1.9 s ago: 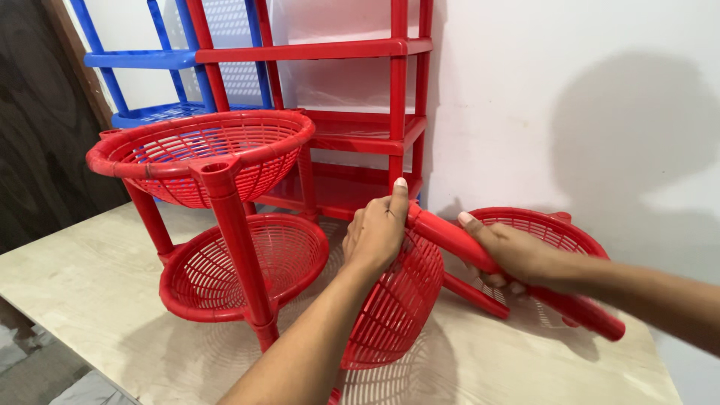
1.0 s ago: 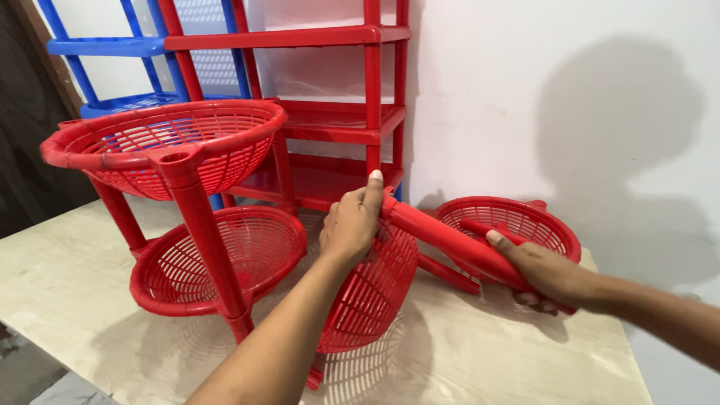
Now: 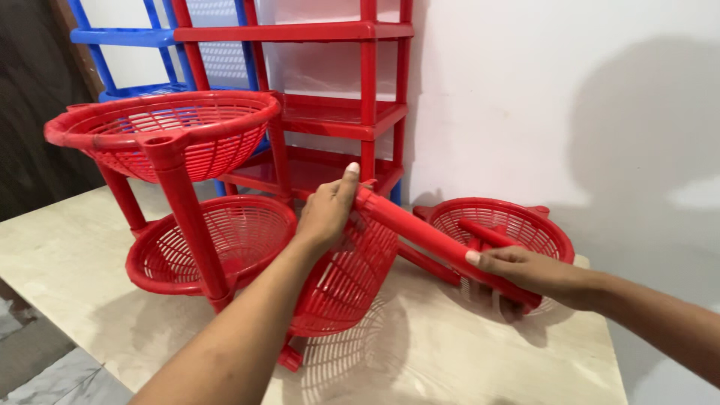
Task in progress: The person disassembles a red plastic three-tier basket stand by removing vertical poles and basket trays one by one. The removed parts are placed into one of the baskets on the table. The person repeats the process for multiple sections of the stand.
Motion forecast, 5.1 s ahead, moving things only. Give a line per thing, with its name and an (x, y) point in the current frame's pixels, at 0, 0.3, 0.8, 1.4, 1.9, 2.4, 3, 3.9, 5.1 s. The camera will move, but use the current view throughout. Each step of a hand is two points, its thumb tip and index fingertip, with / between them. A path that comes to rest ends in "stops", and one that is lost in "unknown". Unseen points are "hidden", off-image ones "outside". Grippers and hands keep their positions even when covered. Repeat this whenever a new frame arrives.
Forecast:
red plastic basket tray: (344, 268) (345, 265) (359, 280) (330, 299) (277, 300) (319, 257) (320, 265) (314, 267) (311, 278)
red plastic pole: (456, 254) (468, 248) (489, 240) (489, 237) (489, 237) (489, 237) hidden hidden hidden
red plastic pole: (428, 263) (428, 261) (439, 266) (435, 293) (451, 274) (438, 183) (446, 233) (441, 262) (488, 239)
left hand: (352, 166)/(366, 194) (352, 163)/(363, 186) (372, 195)/(377, 207) (312, 221)/(342, 240) (162, 210)/(232, 221) (286, 170)/(313, 202) (339, 165)/(329, 216) (339, 180)/(329, 234) (320, 209)/(307, 259)
right hand: (472, 254)/(482, 290) (485, 277)/(511, 274) (500, 241)/(491, 246) (449, 253)/(446, 248) (429, 262)/(436, 282) (418, 193)/(435, 204) (408, 211)/(412, 245) (426, 200)/(406, 256) (488, 229)/(488, 237)

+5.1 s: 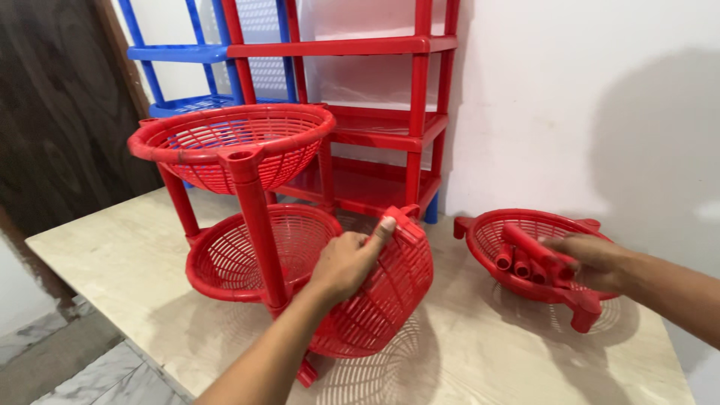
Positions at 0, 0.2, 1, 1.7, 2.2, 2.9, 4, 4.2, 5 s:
red plastic basket tray: (377, 290) (389, 301) (446, 306) (510, 216) (448, 293) (508, 295) (517, 268) stops
red plastic pole: (538, 252) (527, 247) (540, 247) (540, 247) (540, 247) (516, 192) (522, 245) (522, 245) hidden
red plastic basket holding poles: (540, 256) (540, 256) (540, 256) (540, 256) (559, 253) (520, 197) (525, 249) (527, 249) (501, 235)
left hand: (389, 220)/(368, 270) (402, 245)/(380, 293) (444, 305)/(427, 302) (444, 260)/(421, 268) (374, 347)/(374, 335) (455, 311)/(457, 313) (490, 287)/(488, 292) (472, 290)/(460, 280) (246, 272)/(232, 266)
right hand: (543, 242)/(540, 250) (527, 233)/(526, 234) (531, 290)/(529, 298) (591, 252)/(584, 258) (588, 281)/(582, 296) (597, 232)/(585, 242) (570, 277)/(581, 290) (575, 273)/(597, 263) (269, 209)/(295, 189)

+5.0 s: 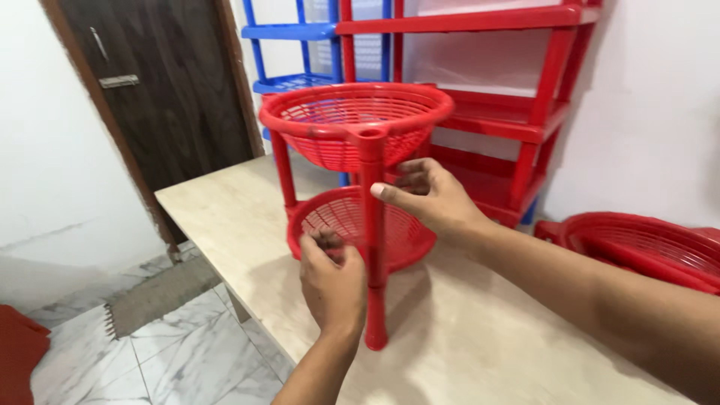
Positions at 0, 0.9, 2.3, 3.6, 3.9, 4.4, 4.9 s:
red plastic basket tray with poles: (356, 124) (426, 92) (566, 119) (665, 202) (645, 196) (639, 202) (649, 180)
red plastic basket tray with short legs: (360, 231) (377, 269) (454, 333) (502, 364) (504, 355) (505, 354) (497, 342)
red plastic pole: (374, 214) (344, 182) (390, 146) (535, 157) (512, 159) (528, 164) (510, 147)
left hand: (347, 249)/(333, 241) (358, 318)/(325, 252) (356, 299)/(379, 233) (430, 280)/(448, 252) (440, 278)/(456, 254) (440, 280)/(454, 253) (424, 279)/(438, 251)
right hand: (379, 189)/(401, 171) (331, 89)/(354, 114) (384, 133)/(398, 175) (521, 123)/(523, 174) (505, 110)/(502, 156) (501, 145)/(501, 175) (490, 107)/(506, 143)

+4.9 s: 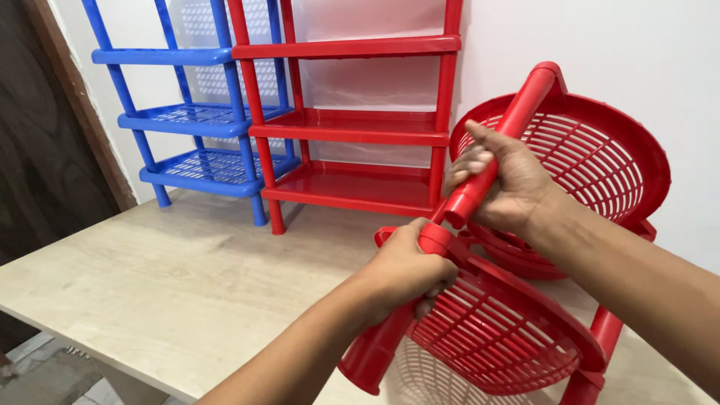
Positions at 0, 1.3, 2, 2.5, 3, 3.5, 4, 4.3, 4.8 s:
red plastic basket tray with poles: (562, 163) (509, 98) (541, 87) (539, 90) (553, 90) (507, 111) (511, 106) (483, 71) (506, 75)
red plastic basket tray with short legs: (495, 317) (411, 261) (423, 246) (424, 251) (438, 255) (446, 291) (438, 301) (432, 275) (425, 255)
red plastic pole: (499, 146) (353, 111) (393, 119) (391, 122) (407, 134) (393, 184) (408, 200) (439, 187) (356, 125)
left hand: (449, 275)/(445, 248) (299, 212)/(260, 182) (438, 277)/(437, 231) (445, 273)/(437, 233) (441, 272)/(433, 243) (405, 292)/(398, 252) (348, 288)/(352, 253) (318, 238)/(308, 225) (443, 233)/(386, 204)
right hand: (466, 117)/(488, 145) (559, 151)/(577, 173) (470, 129)/(480, 146) (466, 147)/(491, 160) (484, 121)/(520, 131) (534, 124)/(564, 139) (590, 195)/(587, 217) (596, 113)/(615, 148) (507, 102)/(520, 110)

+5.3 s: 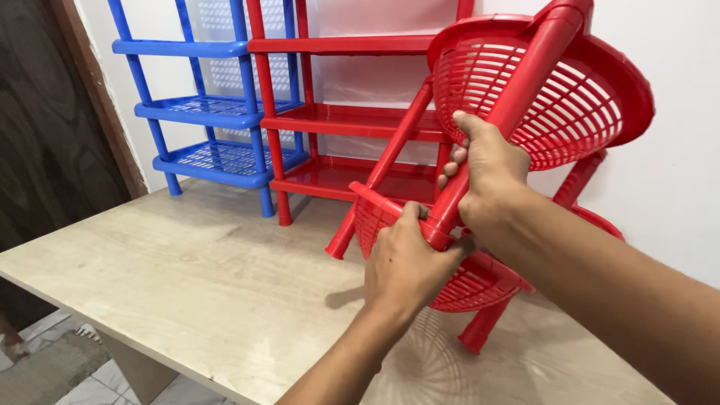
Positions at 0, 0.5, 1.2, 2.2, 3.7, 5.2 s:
red plastic basket tray with poles: (538, 92) (542, 100) (549, 97) (507, 117) (497, 125) (510, 92)
red plastic basket tray with short legs: (441, 256) (445, 260) (452, 248) (454, 292) (431, 280) (383, 243)
red plastic pole: (577, 182) (578, 191) (582, 182) (573, 209) (575, 229) (535, 178)
left hand: (474, 246)/(428, 231) (465, 247)/(435, 226) (487, 246)/(455, 221) (427, 274)/(420, 265) (369, 259)/(364, 264) (490, 310)/(413, 243)
right hand: (457, 117)/(464, 142) (460, 139)/(481, 148) (485, 129)/(508, 146) (398, 163)/(422, 175) (559, 231)/(555, 236) (514, 144)/(509, 167)

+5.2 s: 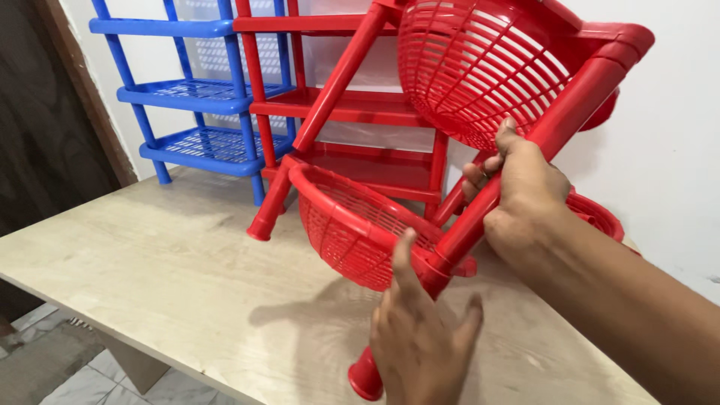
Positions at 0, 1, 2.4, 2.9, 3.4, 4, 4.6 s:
red plastic basket tray with poles: (504, 68) (514, 40) (445, 230) (445, 275) (436, 271) (416, 261) (419, 260)
red plastic basket tray with short legs: (371, 231) (344, 247) (311, 227) stops
red plastic pole: (529, 160) (582, 155) (642, 156) (557, 165) (535, 167) (508, 186) (521, 194)
left hand: (482, 297)/(403, 230) (374, 295)/(345, 282) (315, 193)/(317, 199) (440, 122)/(435, 150) (416, 138)/(417, 171) (416, 146)/(409, 166) (424, 144)/(416, 166)
right hand: (507, 124)/(502, 148) (544, 121)/(560, 155) (581, 188)/(623, 181) (505, 183)/(546, 189) (490, 175)/(512, 197) (464, 198)/(471, 199) (488, 156)/(511, 209)

